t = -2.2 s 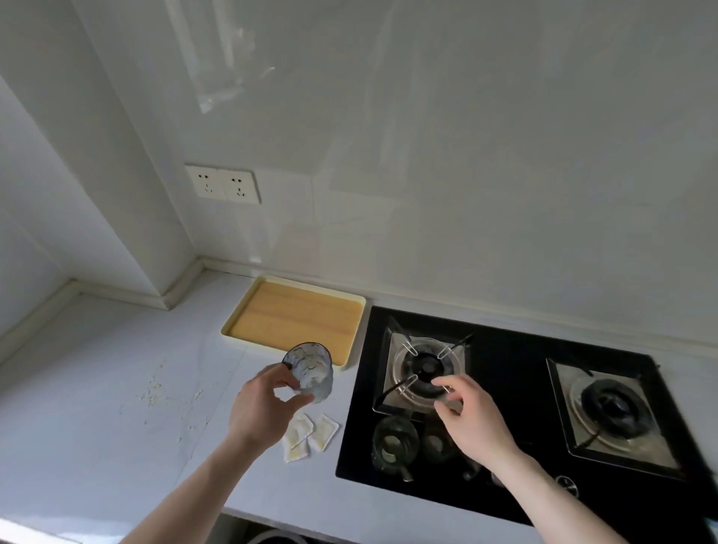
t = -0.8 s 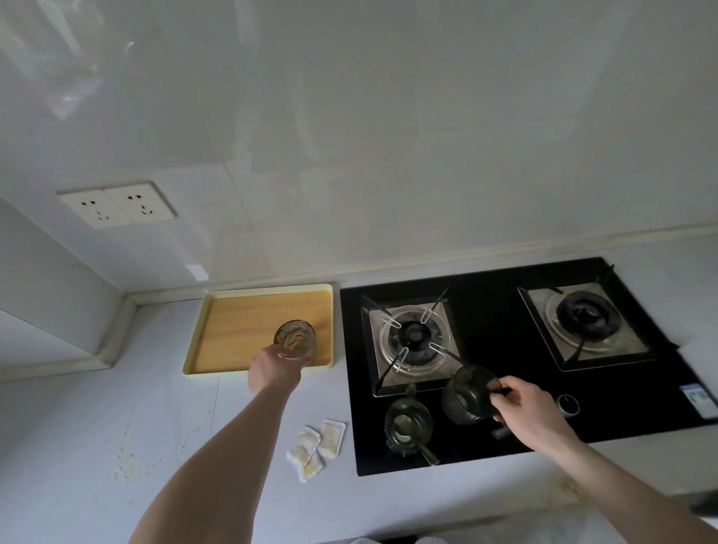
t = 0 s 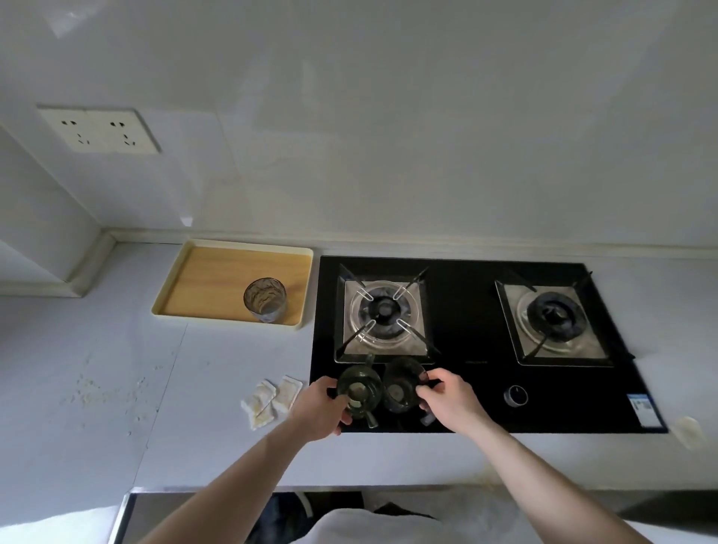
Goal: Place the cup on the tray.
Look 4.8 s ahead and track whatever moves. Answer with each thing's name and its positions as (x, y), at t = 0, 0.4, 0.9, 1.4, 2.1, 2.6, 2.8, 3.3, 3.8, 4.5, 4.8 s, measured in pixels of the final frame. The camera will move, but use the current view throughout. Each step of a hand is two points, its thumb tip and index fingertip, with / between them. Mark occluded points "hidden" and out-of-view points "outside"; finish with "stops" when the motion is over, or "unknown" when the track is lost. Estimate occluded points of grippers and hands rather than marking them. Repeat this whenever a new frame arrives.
green ribbed mug: (360, 390) (319, 392) (196, 360) (168, 295) (178, 279) stops
gray ribbed mug: (403, 385) (384, 383) (313, 383) (262, 384) (198, 314) (199, 286) (202, 284) (201, 286) (211, 292) (220, 285) (220, 285)
left hand: (347, 393)/(341, 385) (290, 393)/(301, 388) (157, 370)/(171, 366) (135, 301)/(149, 306) (145, 282)/(154, 282) (88, 318)/(102, 306) (72, 330)/(88, 318) (105, 337)/(120, 329) (116, 353)/(130, 344) (86, 406)/(101, 395) (148, 492)/(160, 475)
right hand: (418, 389)/(418, 383) (399, 387)/(399, 379) (325, 389)/(329, 381) (272, 388)/(281, 384) (206, 316)/(215, 318) (206, 288)/(212, 295) (211, 291)/(220, 289) (236, 312)/(243, 299) (204, 322)/(212, 315) (211, 396)/(226, 376) (297, 514)/(309, 483)

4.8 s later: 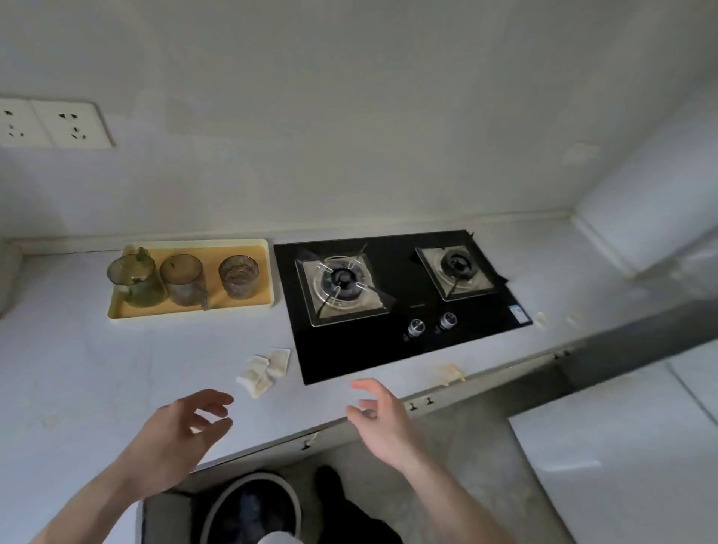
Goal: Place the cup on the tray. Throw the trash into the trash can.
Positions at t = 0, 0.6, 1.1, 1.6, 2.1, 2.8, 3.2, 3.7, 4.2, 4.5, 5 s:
left hand: (229, 419)/(235, 404) (324, 444)/(316, 426) (346, 532)/(332, 512) outside unknown
right hand: (349, 406)/(349, 386) (413, 385)/(401, 368) (400, 434)/(389, 425) outside outside outside outside outside outside outside outside

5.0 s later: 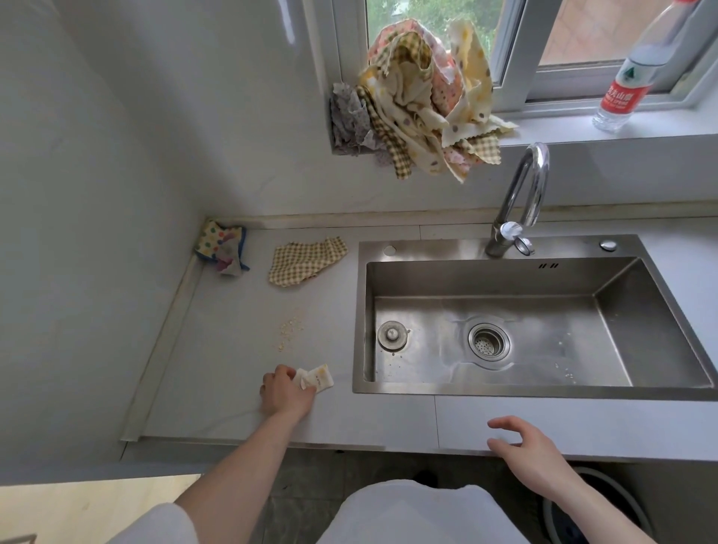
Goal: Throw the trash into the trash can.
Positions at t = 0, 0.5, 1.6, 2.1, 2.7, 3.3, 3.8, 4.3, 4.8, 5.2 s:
bunch of white tea bags: (314, 379) (309, 383) (324, 396) (494, 391) outside outside outside outside hidden hidden
left hand: (312, 388)/(296, 377) (307, 390)/(299, 396) (316, 399)/(312, 400) (486, 397)/(482, 398) outside/(703, 532) outside outside outside/(717, 543) outside outside
right hand: (489, 441)/(488, 425) (488, 442)/(487, 425) (492, 456)/(491, 439) (559, 488)/(558, 470) outside outside outside outside outside outside

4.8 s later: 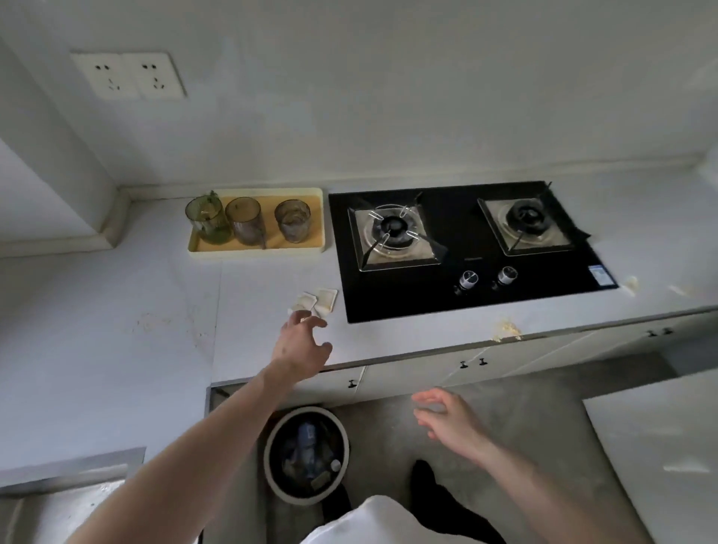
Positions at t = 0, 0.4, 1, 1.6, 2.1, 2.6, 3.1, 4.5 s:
white tea bag: (303, 303) (303, 303) (322, 300) (290, 344) (272, 424) (282, 446) (292, 452) hidden
white tea bag: (325, 299) (325, 299) (325, 299) (327, 298) (323, 311) (316, 353) (357, 417) hidden
white tea bag: (310, 331) (310, 331) (310, 331) (310, 331) (310, 331) (330, 375) (351, 421) hidden
left hand: (326, 343)/(324, 323) (325, 348)/(321, 320) (340, 310)/(334, 300) (289, 349)/(295, 349) (264, 419)/(260, 430) (272, 444)/(266, 445) (279, 461)/(270, 454) (279, 484)/(280, 475)
right hand: (416, 412)/(411, 400) (497, 377)/(491, 364) (489, 320)/(479, 312) (345, 300)/(337, 281) (324, 309)/(327, 306) (311, 356)/(313, 353) (345, 426)/(352, 424) (342, 446)/(339, 426)

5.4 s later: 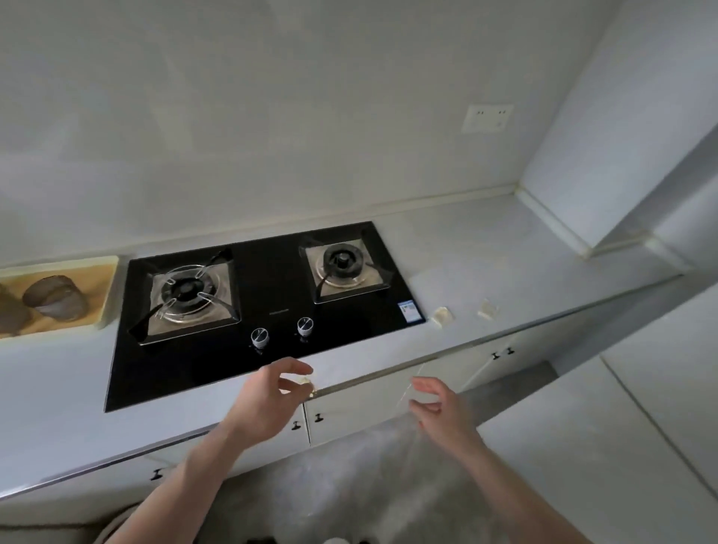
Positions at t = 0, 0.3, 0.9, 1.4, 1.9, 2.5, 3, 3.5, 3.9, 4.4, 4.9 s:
white tea bag: (442, 316) (442, 316) (442, 316) (442, 313) (394, 342) outside outside outside outside outside outside
white tea bag: (488, 311) (488, 311) (488, 311) (484, 312) (448, 320) (244, 496) outside outside stops
left hand: (310, 383)/(312, 373) (380, 354)/(382, 345) (458, 327)/(454, 315) (454, 336)/(447, 316) (420, 366)/(402, 327) outside outside outside outside outside outside
right hand: (410, 403)/(409, 382) (461, 371)/(463, 353) (502, 335)/(501, 323) (504, 324)/(488, 314) (478, 335)/(467, 320) outside/(247, 520) outside outside outside outside outside

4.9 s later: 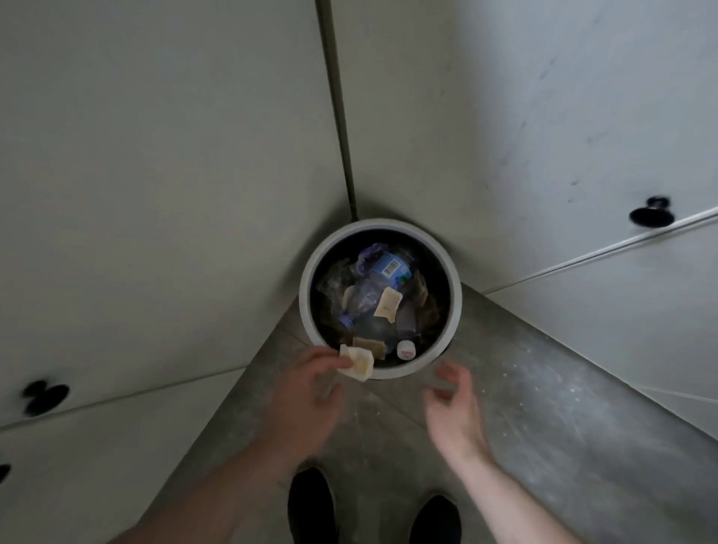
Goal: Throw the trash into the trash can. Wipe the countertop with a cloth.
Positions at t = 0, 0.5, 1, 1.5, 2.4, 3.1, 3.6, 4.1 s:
white tea bag: (357, 362) (367, 343) hidden hidden hidden hidden hidden hidden
round white-rimmed trash can: (380, 298) (380, 311) outside hidden hidden hidden hidden hidden
left hand: (342, 389)/(353, 369) (345, 356)/(335, 353) outside unknown
right hand: (425, 385)/(439, 362) (412, 367)/(417, 359) outside unknown

